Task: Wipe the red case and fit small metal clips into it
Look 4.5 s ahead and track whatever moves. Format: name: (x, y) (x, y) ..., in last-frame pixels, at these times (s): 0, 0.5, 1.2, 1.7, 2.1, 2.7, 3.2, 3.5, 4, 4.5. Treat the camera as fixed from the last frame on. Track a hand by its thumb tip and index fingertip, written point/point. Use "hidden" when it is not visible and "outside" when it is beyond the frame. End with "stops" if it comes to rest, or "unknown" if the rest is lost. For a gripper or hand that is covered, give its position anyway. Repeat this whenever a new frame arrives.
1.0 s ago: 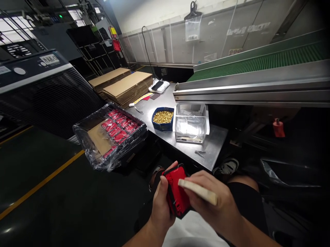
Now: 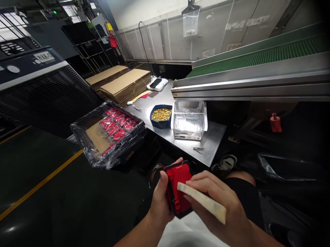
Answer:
beige half-round wiping pad: (203, 201) (209, 179) (210, 138) stops
small metal nail clipper: (199, 150) (199, 150) (199, 150) (199, 150) (199, 150) (199, 150) (199, 150) (198, 150) (201, 150) (206, 167)
left hand: (162, 169)/(179, 161) (160, 165)/(179, 161) (157, 177)/(175, 162) (193, 220)/(183, 167) (198, 233)/(181, 171) (196, 231)/(180, 169) (191, 226)/(180, 167) (195, 222)/(181, 167) (187, 201)/(185, 168) (182, 204)/(182, 170)
right hand: (190, 198)/(188, 189) (199, 178)/(198, 170) (207, 138)/(217, 133) (192, 205)/(187, 167) (197, 189)/(188, 173) (189, 190)/(185, 173) (194, 162)/(185, 166) (198, 150)/(198, 145) (200, 150)/(199, 148) (210, 172)/(208, 159)

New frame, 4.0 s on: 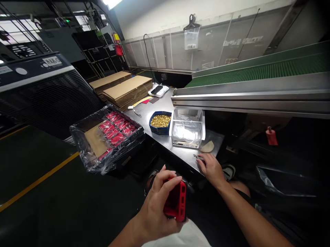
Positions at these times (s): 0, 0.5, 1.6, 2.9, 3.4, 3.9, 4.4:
red and black plastic case: (177, 201) (174, 203) (174, 215) (176, 220) (177, 221) stops
small metal nail clipper: (199, 158) (201, 178) (196, 196) (198, 201) stops
left hand: (181, 211)/(180, 177) (176, 215)/(177, 179) (174, 229)/(177, 189) (174, 231)/(180, 192) (172, 236)/(182, 195) (171, 236)/(185, 194) (171, 235)/(184, 192)
right hand: (197, 158)/(197, 156) (205, 183)/(203, 169) (202, 201)/(200, 187) (202, 207)/(201, 193) (210, 206)/(207, 191) (207, 214)/(200, 195) (209, 211)/(205, 193)

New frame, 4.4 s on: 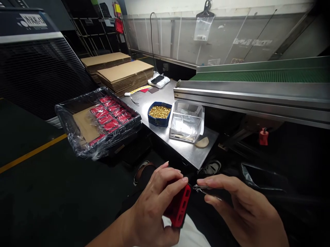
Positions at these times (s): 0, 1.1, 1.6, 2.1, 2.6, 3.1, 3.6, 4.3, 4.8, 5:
red and black plastic case: (179, 206) (174, 197) (164, 208) (163, 205) (158, 209) (161, 203) (168, 203) (171, 211) (175, 216) (175, 217)
small metal nail clipper: (202, 189) (206, 177) (199, 168) (203, 160) (204, 165) (205, 162) (172, 186) (169, 190) (175, 190) (174, 191)
left hand: (169, 220)/(187, 181) (158, 246)/(165, 165) (137, 219)/(163, 166) (171, 198)/(164, 183) (161, 185)/(153, 193) (159, 175)/(169, 181) (153, 166)/(171, 171) (159, 168)/(177, 177) (160, 168)/(179, 182) (161, 169)/(180, 183)
right hand: (209, 199)/(207, 183) (208, 183)/(209, 170) (199, 169)/(200, 163) (201, 161)/(203, 159) (203, 168)/(204, 167) (204, 167)/(206, 163) (176, 194)/(173, 187) (173, 194)/(171, 196) (180, 196)/(172, 181) (178, 196)/(170, 185)

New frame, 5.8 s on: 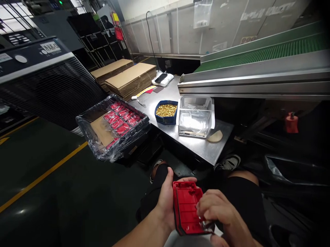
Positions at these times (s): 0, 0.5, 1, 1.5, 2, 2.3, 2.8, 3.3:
red and black plastic case: (190, 208) (206, 200) (209, 201) (204, 194) (207, 191) (206, 192) (207, 193) (209, 195)
small metal nail clipper: (203, 221) (215, 173) (213, 173) (221, 163) (225, 167) stops
left hand: (170, 168)/(196, 181) (186, 186)/(192, 180) (199, 199)/(196, 184) (208, 209)/(193, 183) (204, 208)/(193, 182) (200, 206)/(193, 185) (196, 203)/(194, 186) (186, 194)/(190, 179)
right hand: (208, 214)/(205, 194) (221, 169)/(211, 177) (216, 166)/(209, 176) (224, 160)/(213, 172) (232, 165)/(219, 180) stops

